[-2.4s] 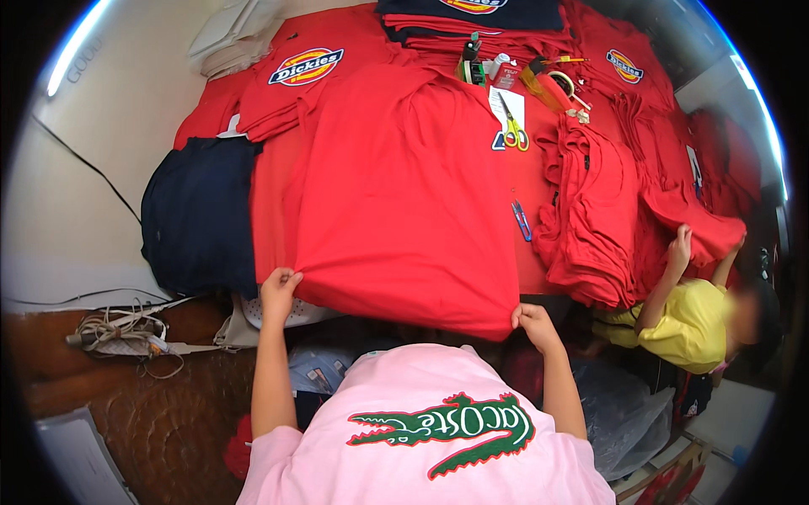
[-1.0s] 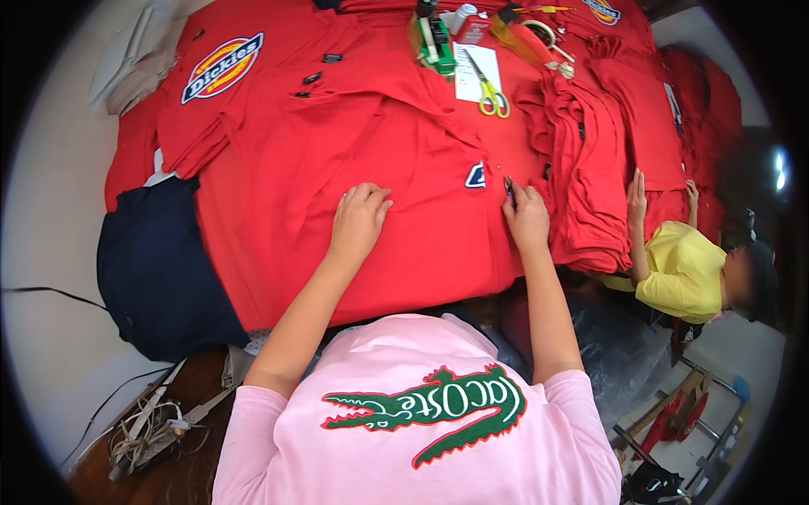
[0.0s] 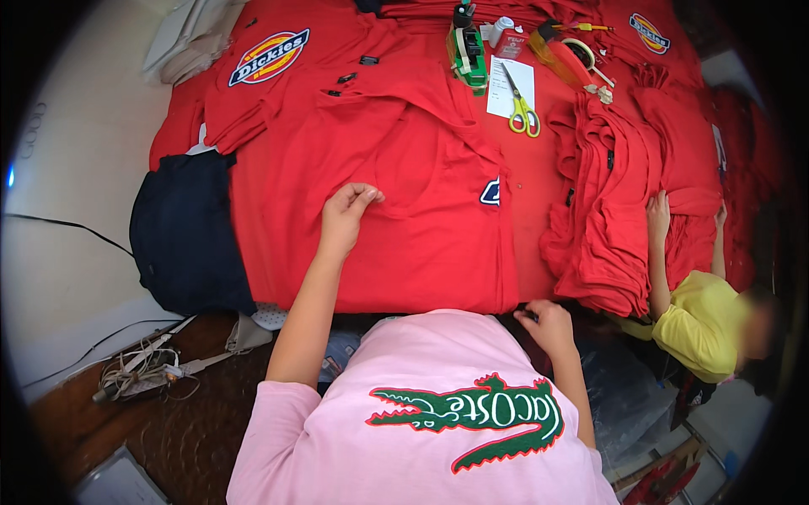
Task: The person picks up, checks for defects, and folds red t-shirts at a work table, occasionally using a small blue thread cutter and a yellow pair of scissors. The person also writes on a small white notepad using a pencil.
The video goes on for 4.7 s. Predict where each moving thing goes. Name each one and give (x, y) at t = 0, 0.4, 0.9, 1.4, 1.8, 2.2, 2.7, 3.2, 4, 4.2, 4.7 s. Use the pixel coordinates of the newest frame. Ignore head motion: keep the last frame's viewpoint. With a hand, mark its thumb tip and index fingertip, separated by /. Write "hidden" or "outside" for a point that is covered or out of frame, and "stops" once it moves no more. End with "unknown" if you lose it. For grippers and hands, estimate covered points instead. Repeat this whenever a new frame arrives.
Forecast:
red Dickies sleeveless shirt: (398, 208) (387, 204) (387, 204) (413, 187) (407, 189) (404, 189) stops
small blue thread cutter: (530, 313) (544, 241) (432, 113) (447, 99) (426, 95) (427, 123) (414, 121) (436, 125) (423, 126) (421, 128) (435, 111)
left hand: (371, 191)/(375, 190) (269, 315)/(267, 307) (381, 149)/(386, 143) (409, 106)/(413, 108) (403, 120)/(406, 122) (398, 120)/(403, 120) (398, 121)/(402, 121) (392, 123)/(396, 116) (389, 125)/(386, 114) (388, 126)/(379, 115) (390, 125)/(381, 118)
right hand: (518, 317)/(529, 313) (533, 241)/(537, 237) (432, 118)/(433, 101) (425, 102)/(427, 94) (413, 103)/(413, 107) (415, 127)/(421, 115) (417, 126)/(418, 120) (414, 128)/(417, 120) (412, 128)/(417, 118) (406, 133)/(413, 125) (424, 113)/(428, 107)

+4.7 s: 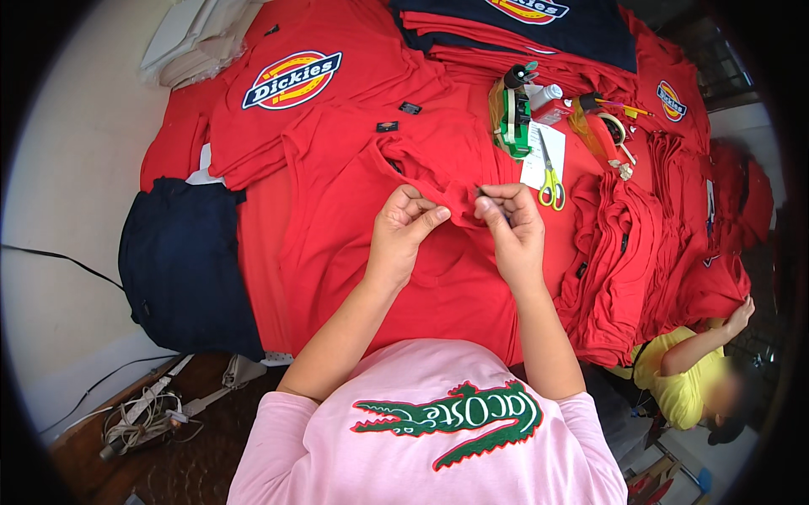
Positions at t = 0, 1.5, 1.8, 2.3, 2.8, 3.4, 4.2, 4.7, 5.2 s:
red Dickies sleeveless shirt: (426, 256) (407, 271) (403, 300) (404, 285) (407, 271) (407, 314) (400, 290) (398, 275) (402, 308)
small blue thread cutter: (494, 205) hidden (552, 269) stops
left hand: (443, 208)/(433, 198) (350, 143)/(343, 159) (304, 150)/(292, 171) (335, 170)/(329, 147) (299, 291)/(290, 286) (233, 243)/(234, 240) (339, 299)/(317, 267) (390, 366)/(409, 354) (438, 316)/(421, 321)
right hand: (481, 202)/(484, 194) (508, 208)/(504, 211) (565, 218)/(547, 222) (506, 228)/(524, 205) (500, 331)/(513, 312) (560, 242)/(563, 245) (493, 288)/(518, 264) (463, 349)/(467, 333) (424, 372)/(432, 360)

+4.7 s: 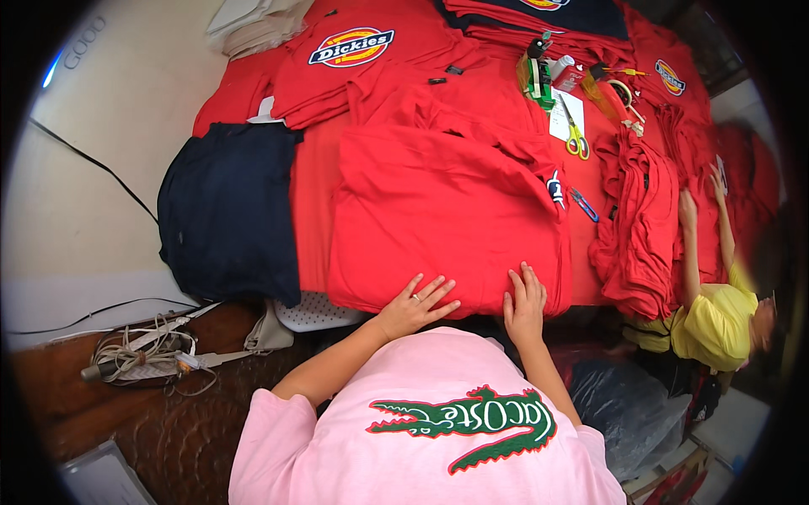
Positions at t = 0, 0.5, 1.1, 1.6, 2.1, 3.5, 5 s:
red Dickies sleeveless shirt: (442, 221) (457, 225) (439, 203) hidden (627, 113) (460, 223) (450, 208)
left hand: (433, 317)/(454, 299) (492, 221)/(477, 226) (290, 130)/(305, 129) unknown
right hand: (509, 293)/(513, 273) (477, 294)/(485, 280) (537, 275)/(528, 262) (751, 336)/(770, 335) unknown

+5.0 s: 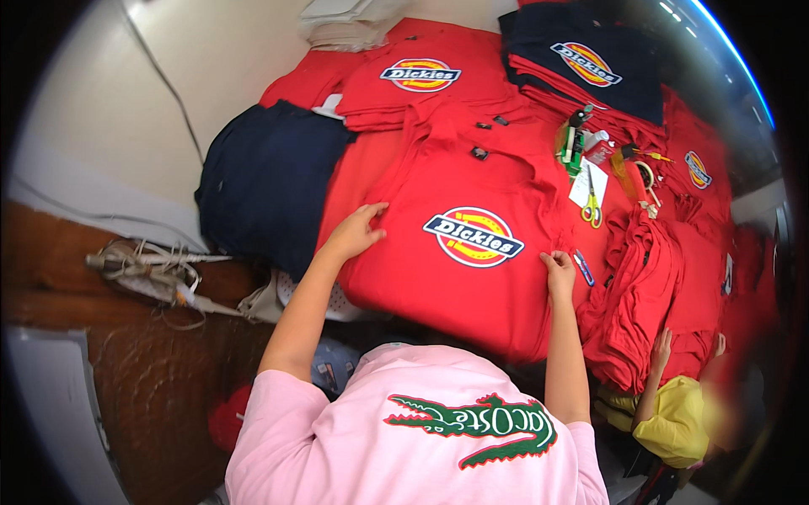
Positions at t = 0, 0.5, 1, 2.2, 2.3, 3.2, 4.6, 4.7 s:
red Dickies sleeveless shirt: (461, 240) (461, 232) (473, 211) (462, 226) (463, 225) (462, 233) (580, 231) (532, 298)
left hand: (380, 231)/(381, 214) (394, 200)/(390, 199) (409, 98)/(419, 105) (375, 227)/(367, 223) (371, 225)/(360, 224) (354, 219)/(352, 221) (213, 249)/(201, 232) (259, 266)/(254, 249)
right hand: (541, 254)/(546, 253) (547, 223)/(550, 216) (579, 146)/(569, 144) (516, 258)/(522, 252) (519, 257)/(524, 254) (549, 299)/(556, 281) (692, 353)/(699, 345) (663, 357)/(668, 346)

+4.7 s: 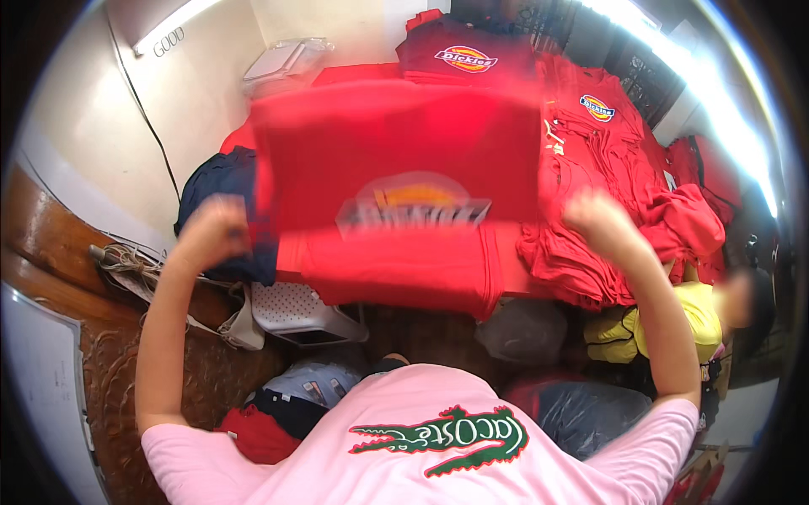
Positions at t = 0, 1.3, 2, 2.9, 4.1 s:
red Dickies sleeveless shirt: (404, 164) (393, 234) (399, 221) (406, 228) (397, 218)
left hand: (233, 211)/(231, 194) (296, 272)/(297, 259) (351, 172)/(346, 161) (447, 178)/(452, 167) (364, 186)/(355, 163)
right hand: (577, 206)/(574, 193) (483, 279)/(482, 270) (456, 176)/(452, 181) (480, 277)/(493, 284) (437, 196)/(440, 177)

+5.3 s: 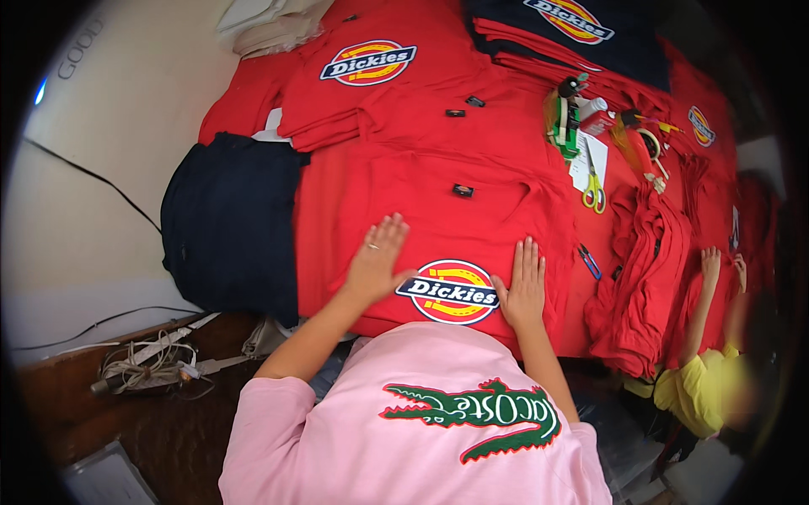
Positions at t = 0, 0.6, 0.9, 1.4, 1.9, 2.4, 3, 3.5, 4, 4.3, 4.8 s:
red Dickies sleeveless shirt: (449, 252) (457, 251) (458, 259) (454, 253) (478, 344) (348, 135) (382, 71) (370, 68) outside outside (338, 53)
stack of folded red Dickies shirts: (373, 68) (373, 68) (373, 68) (373, 68) (373, 68) (373, 68) (373, 68) (369, 80) (278, 9) outside (347, 63)
left hand: (417, 272)/(405, 225) (437, 224)/(423, 186) (398, 300)/(382, 267) (334, 294)/(327, 285) (290, 345)/(285, 339) (133, 153)/(141, 149) (293, 140)/(302, 158) (319, 108)/(342, 112) (181, 38)/(197, 25) (167, 28)/(180, 11) (309, 117)/(312, 108)
right hand: (498, 274)/(522, 243) (487, 234)/(513, 203) (491, 313)/(512, 281) (546, 331)/(552, 324) (629, 359)/(637, 338) (648, 75)/(629, 64) (505, 89)/(524, 96) (458, 47)/(462, 49) outside outside (483, 88)/(494, 80)

